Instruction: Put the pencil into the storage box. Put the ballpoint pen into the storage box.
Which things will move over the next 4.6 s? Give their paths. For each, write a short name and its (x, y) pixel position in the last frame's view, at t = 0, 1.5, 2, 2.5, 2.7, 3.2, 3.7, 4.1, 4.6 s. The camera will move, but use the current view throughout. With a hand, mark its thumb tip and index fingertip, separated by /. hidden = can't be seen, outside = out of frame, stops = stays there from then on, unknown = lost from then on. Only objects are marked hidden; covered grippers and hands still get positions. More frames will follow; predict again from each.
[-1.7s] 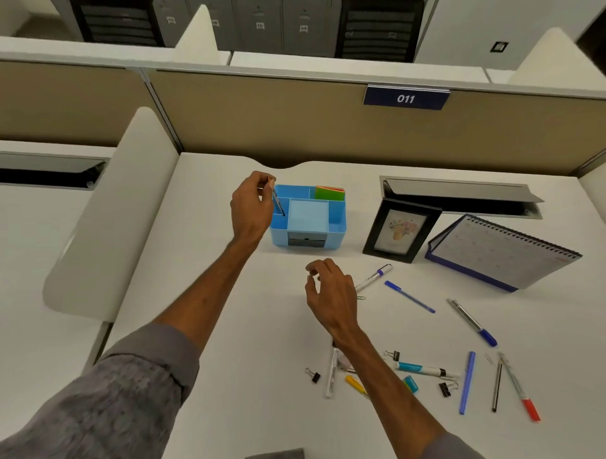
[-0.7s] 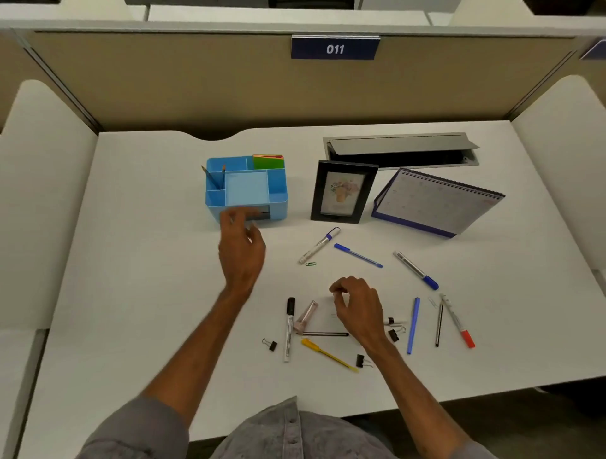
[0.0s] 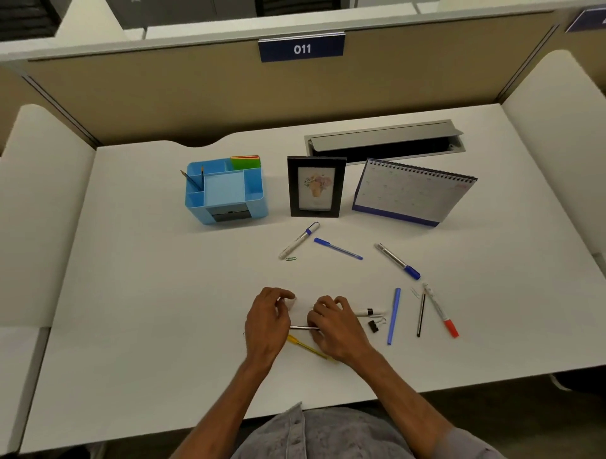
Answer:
black striped pencil: (305, 328) (187, 173) hidden hidden hidden hidden hidden hidden hidden
black striped pencil: (421, 313) (421, 313) (421, 313) (421, 313) (421, 313) (421, 313) (422, 305) (418, 302) (358, 260)
left hand: (279, 301)/(291, 297) (156, 146)/(161, 149) (184, 164)/(183, 165) (191, 167)/(185, 156) (227, 191)/(222, 174) (318, 247)/(322, 231) (382, 299)/(393, 295) (393, 292)/(400, 287) (358, 251)/(358, 251)
right hand: (314, 329)/(314, 327) (261, 274)/(257, 265) (264, 265)/(260, 257) (272, 271)/(267, 264) (296, 282)/(291, 275) (411, 316)/(415, 310) (419, 310)/(429, 316) (417, 313)/(424, 319) (359, 270)/(366, 268)

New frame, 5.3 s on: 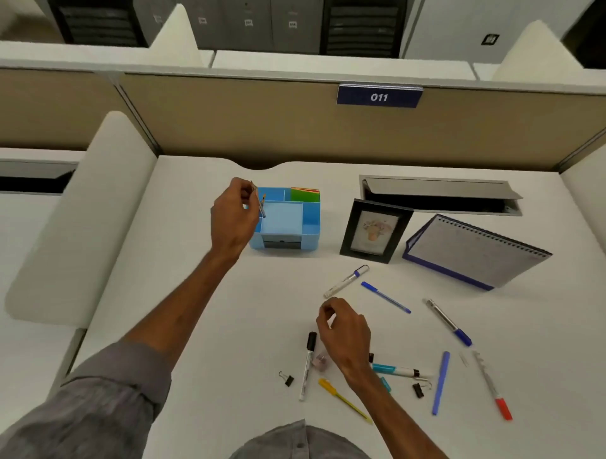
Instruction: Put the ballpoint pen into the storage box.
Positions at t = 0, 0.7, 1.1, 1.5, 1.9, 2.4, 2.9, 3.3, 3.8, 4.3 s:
solid blue ballpoint pen: (440, 382) (440, 382) (440, 382) (440, 382) (440, 382) (441, 351) (384, 304) (297, 248) (236, 196) hidden
left hand: (255, 192)/(250, 189) (252, 202)/(246, 193) (313, 249)/(313, 238) (400, 307)/(403, 298) (438, 348)/(443, 339) (452, 340)/(441, 333) (390, 296)/(383, 289) (293, 229)/(288, 224) (238, 194)/(236, 192) (242, 212)/(233, 199)
right hand: (319, 314)/(323, 311) (314, 315)/(317, 310) (339, 326)/(342, 324) (415, 352)/(420, 348) (444, 366)/(454, 370) (443, 357)/(453, 357) (387, 322)/(396, 315) (330, 313)/(330, 303) (310, 308)/(309, 300) (323, 317)/(325, 308)

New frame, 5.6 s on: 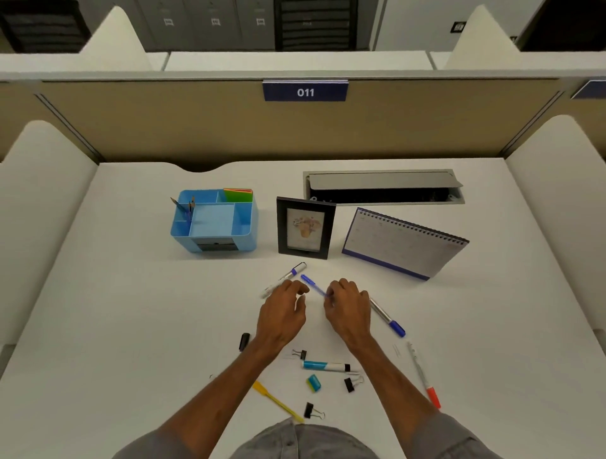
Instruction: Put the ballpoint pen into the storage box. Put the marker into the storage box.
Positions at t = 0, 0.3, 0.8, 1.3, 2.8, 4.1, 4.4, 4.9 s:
blue capped ballpoint pen: (316, 287) (301, 290) (243, 267) (165, 220) (171, 220) stops
yellow ballpoint pen: (277, 401) (277, 401) (277, 401) (277, 401) (271, 387) (215, 280) (177, 235) (170, 207)
left hand: (303, 295)/(305, 287) (293, 276)/(283, 274) (229, 247)/(222, 244) (153, 200)/(151, 197) (205, 332)/(210, 314) (191, 274)/(192, 272) (149, 225)/(152, 220) (158, 202)/(161, 197)
right hand: (325, 294)/(330, 289) (306, 301)/(312, 296) (266, 301)/(271, 291) (247, 327)/(244, 322) (260, 398)/(266, 391) (191, 284)/(203, 280) (204, 284)/(210, 275) (235, 301)/(237, 292)

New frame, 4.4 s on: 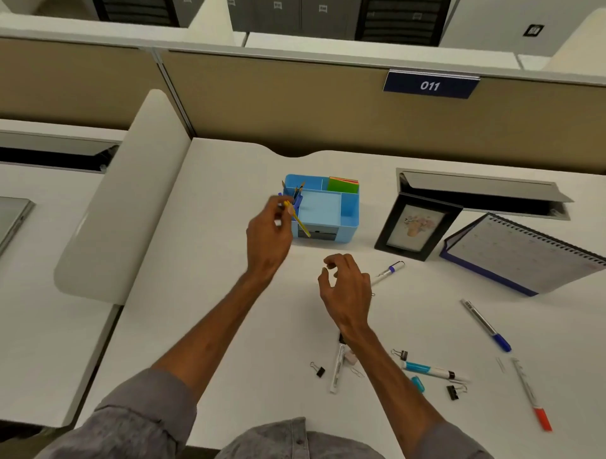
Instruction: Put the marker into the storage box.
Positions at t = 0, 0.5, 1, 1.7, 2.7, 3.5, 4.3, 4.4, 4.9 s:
yellow ballpoint pen: (297, 219) (287, 189) (287, 202) stops
white marker with black cap: (338, 365) (338, 365) (338, 365) (336, 362) (346, 306) (362, 193) (344, 199) stops
left hand: (290, 206)/(290, 201) (290, 184)/(289, 179) (295, 211)/(291, 197) (352, 331)/(346, 320) (350, 283)/(346, 275) (327, 287)/(324, 272) (319, 299)/(322, 286) (326, 295)/(327, 282) (373, 276)/(370, 260)
right hand: (322, 271)/(327, 263) (346, 292)/(348, 284) (396, 321)/(395, 313) (424, 368)/(422, 364) (350, 298)/(356, 282) (361, 185)/(370, 181) (352, 198)/(356, 191) (358, 205)/(363, 196) (405, 300)/(407, 291)

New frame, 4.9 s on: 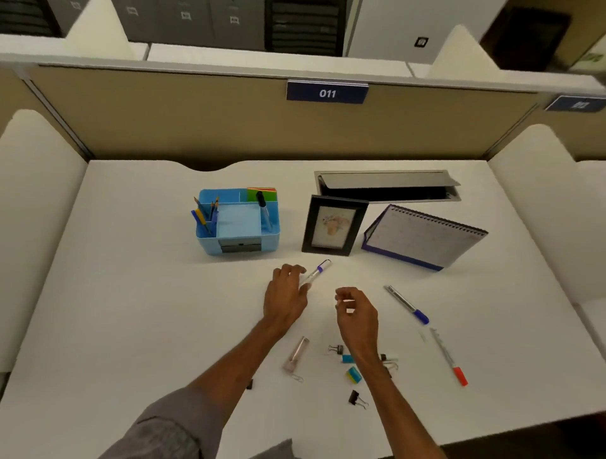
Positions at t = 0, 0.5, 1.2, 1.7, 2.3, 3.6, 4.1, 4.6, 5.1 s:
white marker with blue band: (315, 274) (317, 278) (302, 273) (286, 204) (272, 206) (272, 212) stops
teal and white marker: (350, 359) (350, 359) (350, 359) (350, 359) (350, 359) (380, 360) (365, 327) (305, 271) (287, 197)
left hand: (307, 280)/(303, 266) (309, 289)/(309, 272) (296, 294)/(292, 280) (277, 299)/(277, 281) (267, 299)/(271, 288) (382, 362)/(379, 349) (364, 333)/(361, 330) (305, 284)/(299, 275) (263, 284)/(258, 265)
right hand: (339, 299)/(338, 290) (343, 321)/(342, 309) (307, 263)/(315, 254) (289, 190)/(292, 186) (268, 204)/(276, 195) (425, 354)/(423, 346) (403, 324)/(407, 317) (308, 264)/(312, 259) (287, 185)/(292, 185)

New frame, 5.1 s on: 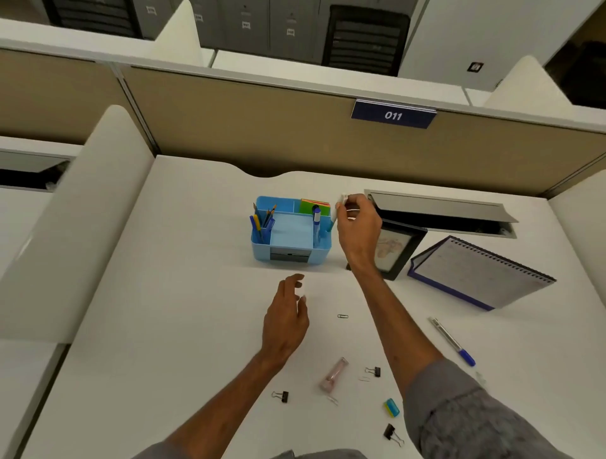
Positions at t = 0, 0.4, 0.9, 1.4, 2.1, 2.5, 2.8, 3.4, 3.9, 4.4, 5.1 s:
teal and white marker: (335, 213) (323, 227) (320, 223) (320, 223) (320, 223) (320, 223) (320, 223) (320, 223) (320, 223) (320, 223) hidden
marker with blue cap: (453, 342) (453, 342) (453, 342) (453, 342) (450, 357) (433, 360) (434, 377) (435, 371) (401, 323) (335, 222) (317, 226)
left hand: (302, 296)/(299, 277) (292, 304)/(292, 286) (311, 313)/(313, 295) (409, 332)/(416, 324) (450, 354)/(461, 345) (432, 355)/(436, 337) (435, 364)/(436, 347) (425, 373)/(434, 363) (393, 335)/(390, 319) (307, 329)/(309, 303) (301, 326)/(307, 303)
right hand: (340, 202)/(344, 202) (324, 214)/(331, 214) (336, 247)/(342, 234) (437, 351)/(439, 339) (502, 407)/(500, 399) (478, 381)/(477, 374) (476, 380)/(474, 373) (470, 389)/(479, 377) (416, 320)/(416, 314) (340, 211)/(344, 207) (331, 232)/(337, 219)

